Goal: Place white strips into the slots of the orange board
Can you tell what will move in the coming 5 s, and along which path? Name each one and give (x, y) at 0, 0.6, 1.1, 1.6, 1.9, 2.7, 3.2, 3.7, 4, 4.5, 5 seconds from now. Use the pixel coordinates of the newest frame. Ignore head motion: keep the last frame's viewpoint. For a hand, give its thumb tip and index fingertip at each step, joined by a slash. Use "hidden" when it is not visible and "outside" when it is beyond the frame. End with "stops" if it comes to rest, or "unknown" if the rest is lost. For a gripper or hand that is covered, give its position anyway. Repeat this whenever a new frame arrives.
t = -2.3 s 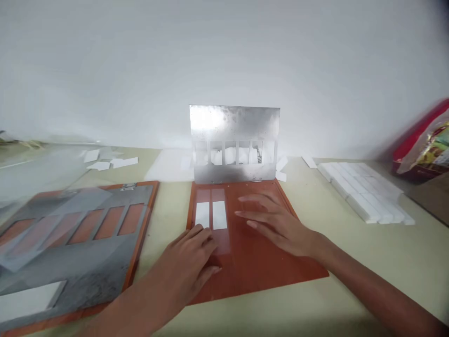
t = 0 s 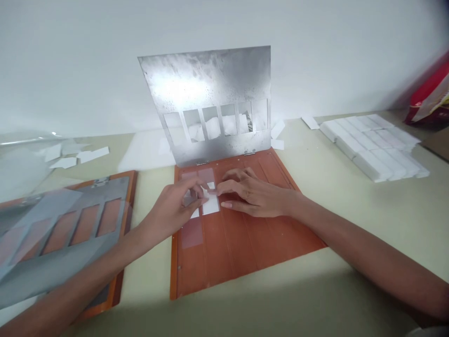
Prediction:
left hand: (205, 196)/(206, 194) (207, 195)/(204, 191) (210, 197)/(205, 189) (206, 198)/(200, 194) (196, 194)/(203, 197) (212, 175)/(204, 176) (216, 177)/(205, 171) (213, 182)/(208, 184) (203, 196)/(210, 204) (196, 200)/(208, 206) (184, 200)/(206, 209)
right hand: (227, 206)/(218, 196) (227, 213)/(206, 206) (229, 217)/(215, 212) stops

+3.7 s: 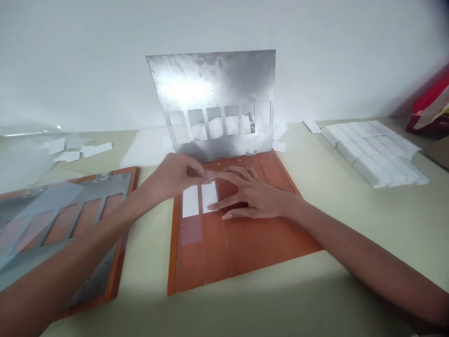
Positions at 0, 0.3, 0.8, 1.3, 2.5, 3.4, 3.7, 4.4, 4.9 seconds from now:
white rectangular strip: (210, 197) (210, 197) (210, 197) (210, 197) (210, 197) (210, 204) (204, 212) (273, 321) (264, 327)
clear plastic wrapper film: (209, 190) (210, 193) (211, 194) (211, 195) (206, 200) (209, 205) (202, 214) (275, 335) (266, 336)
left hand: (214, 181)/(208, 182) (203, 195)/(210, 202) (196, 198)/(208, 204) (184, 198)/(206, 207) (176, 208)/(204, 212) (160, 196)/(183, 195) (156, 200)/(166, 187) unknown
right hand: (228, 218)/(213, 211) (227, 218)/(214, 211) (228, 218)/(214, 211) (228, 217)/(216, 211) (211, 202)/(217, 205) (212, 208)/(211, 189) (203, 222)/(209, 202) outside/(281, 332) (275, 335)/(272, 335)

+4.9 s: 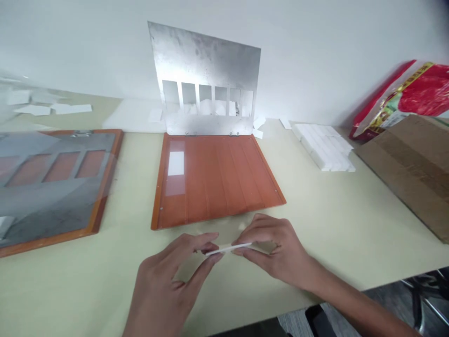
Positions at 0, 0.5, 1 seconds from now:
white rectangular strip: (229, 248) (224, 234) (223, 231)
clear plastic wrapper film: (229, 248) (223, 234) (222, 230)
left hand: (215, 252)/(213, 238) (207, 237)/(201, 232) (209, 233)/(204, 236)
right hand: (236, 250)/(234, 250) (235, 242)/(241, 237) (228, 245)/(233, 238)

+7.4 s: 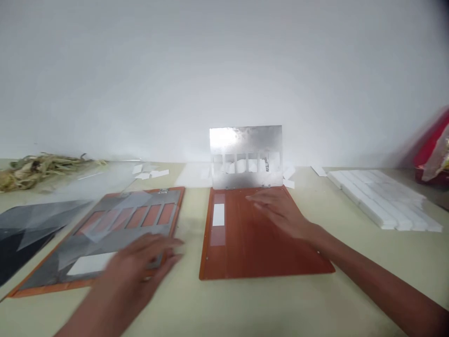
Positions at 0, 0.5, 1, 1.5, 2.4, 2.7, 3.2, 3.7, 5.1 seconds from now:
clear plastic wrapper film: (218, 219) (218, 219) (218, 215) stops
left hand: (191, 255)/(195, 247) (217, 244)/(224, 240) (210, 236)/(230, 232) (217, 214)/(221, 207) (219, 212)/(221, 203) (222, 211)/(219, 201) (220, 197)/(217, 192) (223, 199)/(218, 197) (219, 216)/(216, 211)
right hand: (261, 205)/(249, 201) (228, 212)/(224, 219) (225, 211)/(230, 218) (230, 204)/(230, 209) (233, 219)/(221, 220) (233, 226)/(224, 223) (234, 228)/(224, 222) (234, 228)/(224, 222) (235, 217)/(223, 204)

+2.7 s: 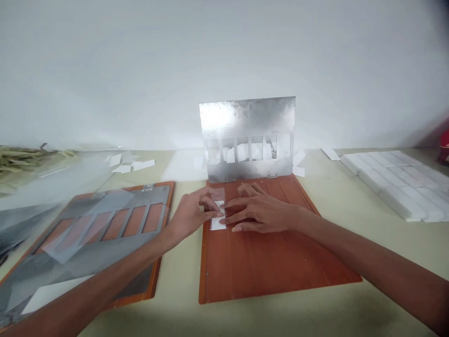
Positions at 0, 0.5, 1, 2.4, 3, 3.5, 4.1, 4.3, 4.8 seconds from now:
left hand: (221, 212)/(217, 199) (218, 194)/(214, 187) (222, 196)/(215, 192) (218, 217)/(214, 210) (222, 215)/(218, 218) (221, 212)/(215, 216) (221, 210)/(213, 215) (221, 209)/(211, 210) (216, 186)/(213, 184)
right hand: (236, 233)/(225, 227) (238, 234)/(224, 225) (238, 235)/(225, 226) (239, 221)/(222, 205) (240, 222)/(225, 205) (239, 226)/(224, 218) (239, 230)/(226, 228) stops

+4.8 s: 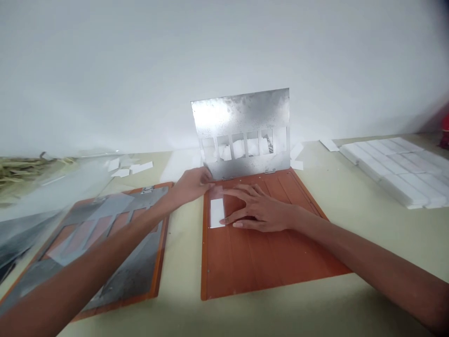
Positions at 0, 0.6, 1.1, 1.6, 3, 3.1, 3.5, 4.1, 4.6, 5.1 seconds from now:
left hand: (213, 185)/(211, 182) (217, 193)/(212, 193) (218, 193)/(211, 194) (220, 192)/(214, 192) (222, 194)/(222, 194) (221, 195)/(221, 199) (219, 194)/(216, 193) (221, 194)/(213, 197) (218, 198)/(217, 199) (209, 208)/(221, 213)

